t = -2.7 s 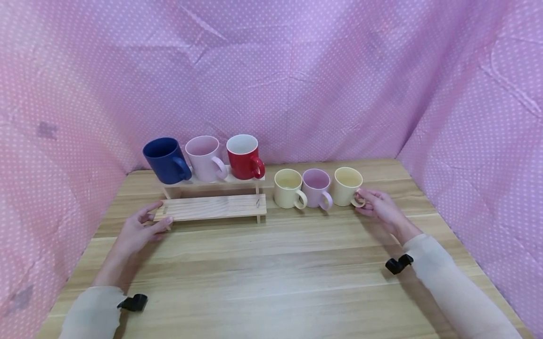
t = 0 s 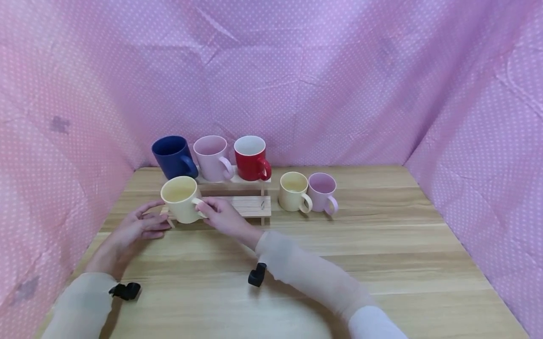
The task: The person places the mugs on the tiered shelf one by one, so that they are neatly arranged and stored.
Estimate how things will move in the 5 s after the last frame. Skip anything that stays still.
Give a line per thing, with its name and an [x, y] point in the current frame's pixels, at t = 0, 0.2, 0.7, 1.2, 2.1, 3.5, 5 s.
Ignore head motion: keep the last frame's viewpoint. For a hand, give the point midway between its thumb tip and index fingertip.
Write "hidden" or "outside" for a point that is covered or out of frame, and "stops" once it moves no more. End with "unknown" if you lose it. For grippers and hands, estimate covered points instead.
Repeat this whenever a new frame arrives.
right hand: [190, 208] [188, 208] [189, 209] [192, 207] [264, 211] [331, 202] [330, 208]

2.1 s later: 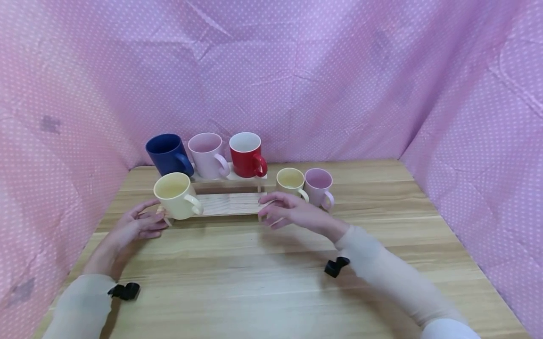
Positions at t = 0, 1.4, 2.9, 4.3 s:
pink mug: [318, 186] [318, 186] [320, 189] [276, 194]
right hand: [261, 207] [327, 197] [327, 203] [293, 214]

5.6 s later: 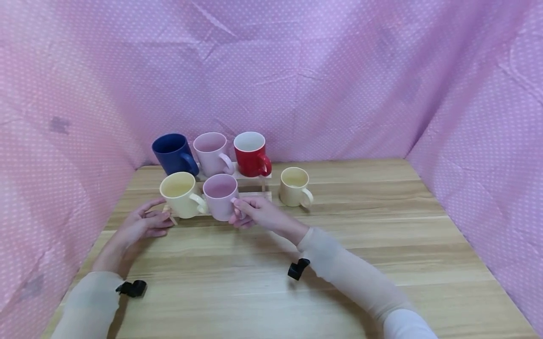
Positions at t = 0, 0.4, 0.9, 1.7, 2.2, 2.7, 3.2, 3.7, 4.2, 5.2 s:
right hand: [232, 211] [227, 207] [225, 204] [221, 208] [236, 202] [294, 184] [312, 196] [302, 201] stops

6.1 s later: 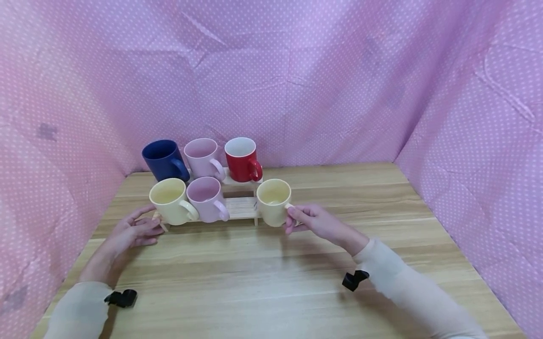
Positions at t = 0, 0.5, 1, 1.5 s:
pale yellow mug: [274, 202] [248, 202] [242, 197] [241, 197]
right hand: [285, 220] [258, 220] [249, 215] [248, 215]

